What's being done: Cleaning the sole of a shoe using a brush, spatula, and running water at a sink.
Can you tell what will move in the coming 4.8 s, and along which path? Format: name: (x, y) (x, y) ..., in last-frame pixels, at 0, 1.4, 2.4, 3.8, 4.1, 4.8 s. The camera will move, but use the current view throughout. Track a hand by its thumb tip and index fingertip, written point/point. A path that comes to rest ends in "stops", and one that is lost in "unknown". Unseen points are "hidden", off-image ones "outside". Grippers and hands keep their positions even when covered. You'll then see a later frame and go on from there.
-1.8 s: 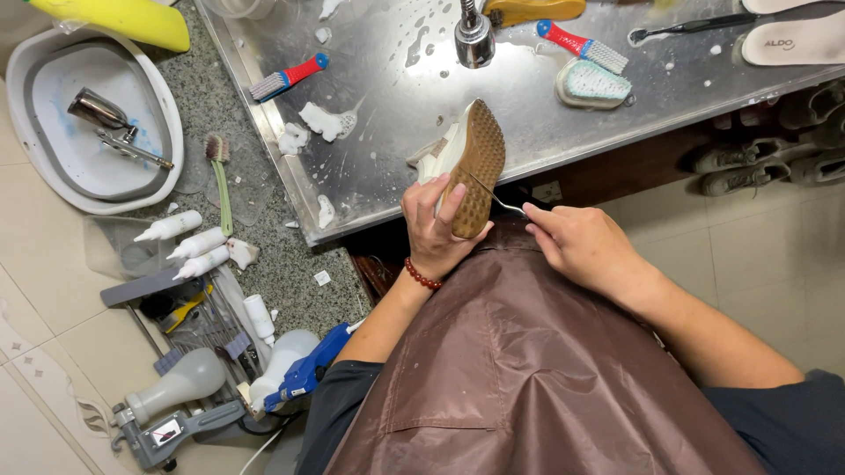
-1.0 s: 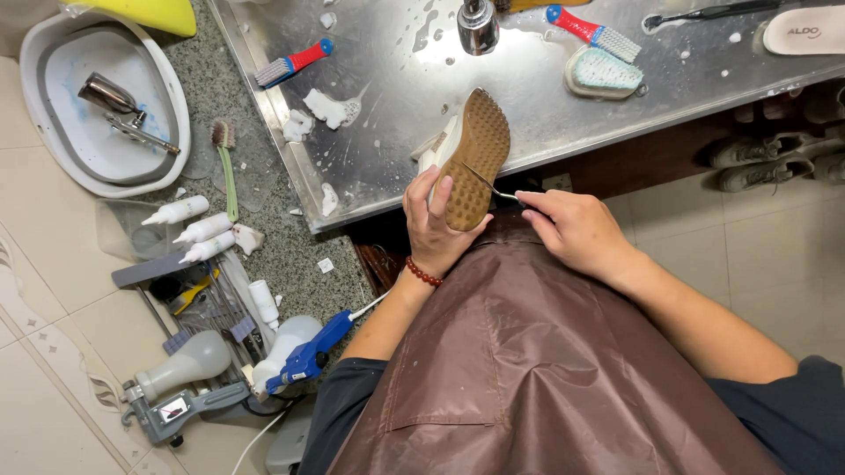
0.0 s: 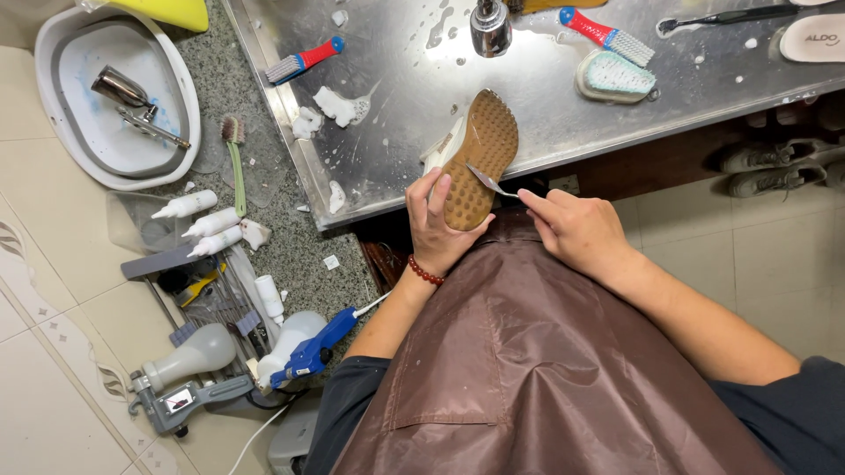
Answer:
white sneaker with brown sole: (478, 158) (471, 165) (438, 152) (406, 125) (423, 118) (435, 109)
metal spatula with dark handle: (508, 194) (467, 133) (549, 67) hidden outside (430, 21)
chrome flexible faucet sprayer: (490, 29) (490, 29) (490, 29) (490, 29) (490, 29) (416, 35)
left hand: (488, 216)/(447, 177) (488, 217)/(444, 176) (435, 211)/(380, 157) (406, 181)/(335, 125) (419, 173)/(358, 115) (432, 147)/(380, 94)
right hand: (530, 217)/(522, 198) (474, 163)/(483, 159) (537, 97)/(543, 102) unknown

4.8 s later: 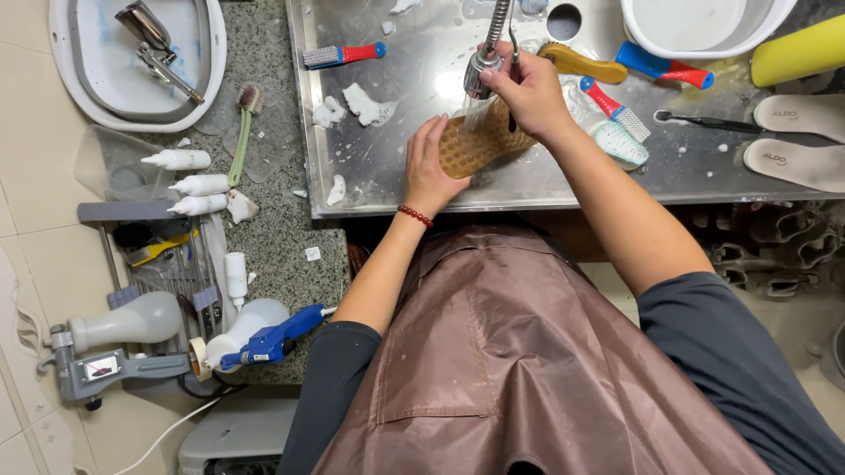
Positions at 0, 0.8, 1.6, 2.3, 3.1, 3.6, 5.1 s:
white sneaker with brown sole: (486, 141) (496, 136) (444, 149) (452, 145) (461, 138) (458, 143) (558, 132)
metal spatula with dark handle: (514, 63) (531, 87) (468, 120) (524, 172) (538, 83) (516, 158) (637, 173)
chrome flexible faucet sprayer: (482, 73) (478, 84) (478, 84) (478, 84) (497, 85) (477, 85) (477, 85)
left hand: (469, 175)/(443, 115) (449, 118)/(455, 108) (394, 136)/(400, 128) (403, 135)/(406, 129) (405, 117)/(409, 117) (400, 126)/(408, 126) (496, 100)/(498, 95)
right hand: (486, 72)/(502, 85) (510, 102)/(501, 102) (459, 101)/(455, 117) (485, 109)/(486, 132) (492, 93)/(511, 49) (494, 110)/(490, 119) (620, 140)/(628, 126)

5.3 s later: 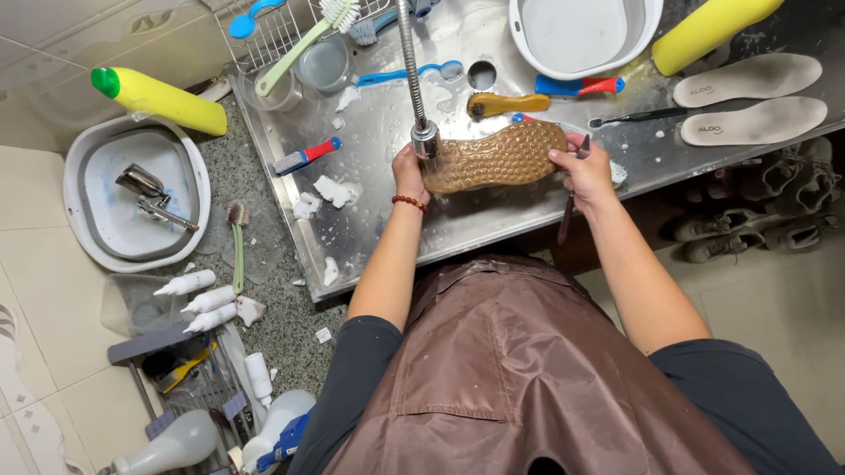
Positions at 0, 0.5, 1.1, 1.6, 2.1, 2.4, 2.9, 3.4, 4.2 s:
white sneaker with brown sole: (495, 158) (438, 182) (382, 212) (359, 219) (352, 216) (354, 208) (387, 203) (401, 207) (405, 212)
metal spatula with dark handle: (577, 178) (519, 183) (420, 182) (442, 114) (465, 88) (482, 167) (476, 191) (461, 218) (458, 225)
left hand: (418, 145)/(427, 139) (388, 176)/(389, 171) (345, 208)/(337, 204) (339, 226)/(321, 215) (334, 223)/(315, 213) (363, 234)/(313, 198) (369, 223)/(340, 200) (403, 244)/(366, 197) (407, 247)/(378, 204)
right hand: (551, 154)/(561, 135) (491, 163)/(493, 146) (400, 164)/(412, 175) (412, 89)/(404, 49) (417, 57)/outside (445, 142)/(448, 127) (477, 202)/(473, 195) (467, 221)/(467, 219) (464, 226)/(468, 227)

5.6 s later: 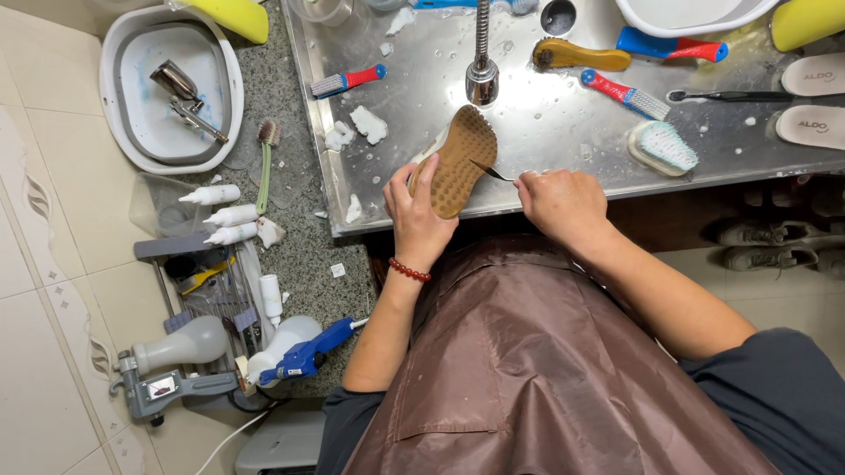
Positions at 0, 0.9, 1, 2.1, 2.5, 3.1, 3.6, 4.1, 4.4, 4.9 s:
metal spatula with dark handle: (511, 181) (509, 183) (508, 181) (505, 180) (507, 176) (506, 174) (505, 170) (504, 173) (504, 174) (517, 159)
left hand: (452, 209)/(435, 157) (449, 203)/(427, 156) (447, 206)/(424, 156) (436, 207)/(412, 166) (441, 207)/(425, 172) (440, 207)/(425, 173) (437, 207)/(420, 169) (433, 208)/(412, 164) (435, 207)/(413, 164) (434, 204)/(398, 152)
right hand: (516, 185)/(529, 191) (515, 185)/(521, 187) (515, 185)/(521, 186) (511, 182)/(520, 187) (511, 178)/(517, 184) (510, 175)/(521, 183) (511, 172)/(518, 180) (508, 178)/(519, 185) (510, 178)/(519, 185) (521, 162)/(531, 173)

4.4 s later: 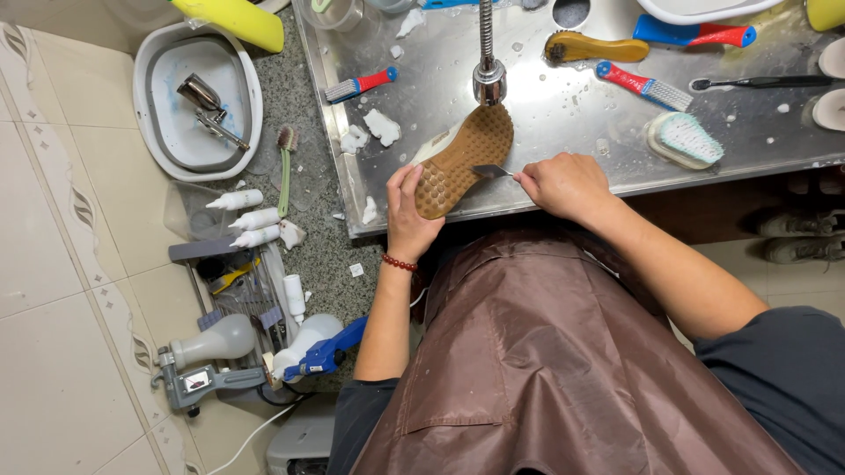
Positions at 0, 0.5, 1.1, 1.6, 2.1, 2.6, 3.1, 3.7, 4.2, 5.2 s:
white sneaker with brown sole: (462, 161) (459, 156) (484, 135) (484, 133) (476, 137) (484, 136) (483, 136) (485, 130) (487, 129) (479, 132)
metal spatula with dark handle: (512, 174) (525, 159) outside outside (467, 45) (456, 45) (472, 38) (546, 119) (528, 163) (504, 37)
chrome flexible faucet sprayer: (488, 83) (488, 83) (488, 83) (488, 83) (454, 93) (450, 102) (464, 99) (465, 92) (465, 92) (504, 68)
left hand: (444, 208)/(420, 166) (443, 206)/(405, 155) (461, 184)/(419, 118) (464, 178)/(418, 111) (441, 151)/(425, 112) (439, 123)/(437, 119) (443, 128)/(441, 126) (446, 136)/(435, 117) (448, 139)/(435, 120) (412, 137)/(415, 121)
right hand: (518, 178)/(528, 184) (528, 161)/(540, 172) outside outside (440, 72)/(464, 61) (441, 87)/(463, 81) (454, 86)/(480, 80) (549, 118)/(550, 132) (531, 169)/(537, 174) (494, 77)/(505, 47)

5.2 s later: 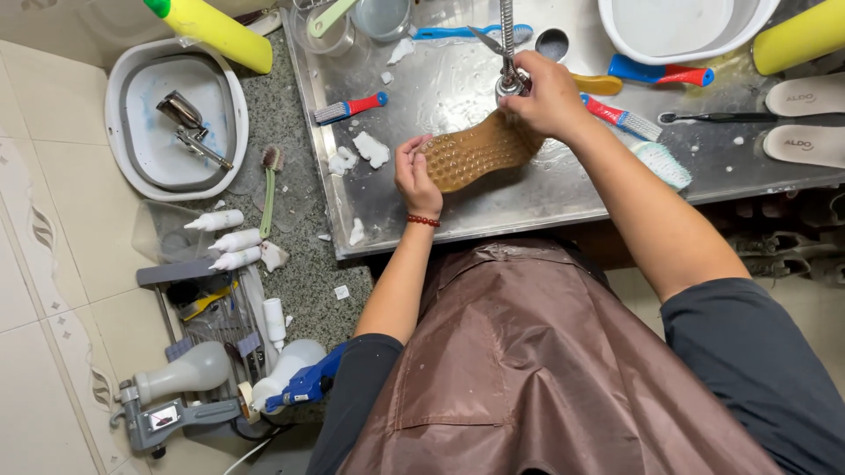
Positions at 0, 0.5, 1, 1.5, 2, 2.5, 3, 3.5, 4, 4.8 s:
metal spatula with dark handle: (511, 61) (479, 43) (564, 64) (522, 169) (516, 165) (515, 156) (512, 155) (513, 172) (516, 168) (516, 165)
chrome flexible faucet sprayer: (511, 90) (477, 82) stops
left hand: (418, 154)/(420, 139) (419, 149)/(428, 132) (428, 151)/(436, 136) (435, 151)/(439, 141) stops
right hand: (501, 98)/(511, 71) (465, 97)/(472, 65) (547, 86)/(545, 88) (527, 174)/(528, 176) (520, 172)/(521, 174) (517, 158)/(521, 176) (510, 165)/(513, 175) (516, 178)/(519, 185) stops

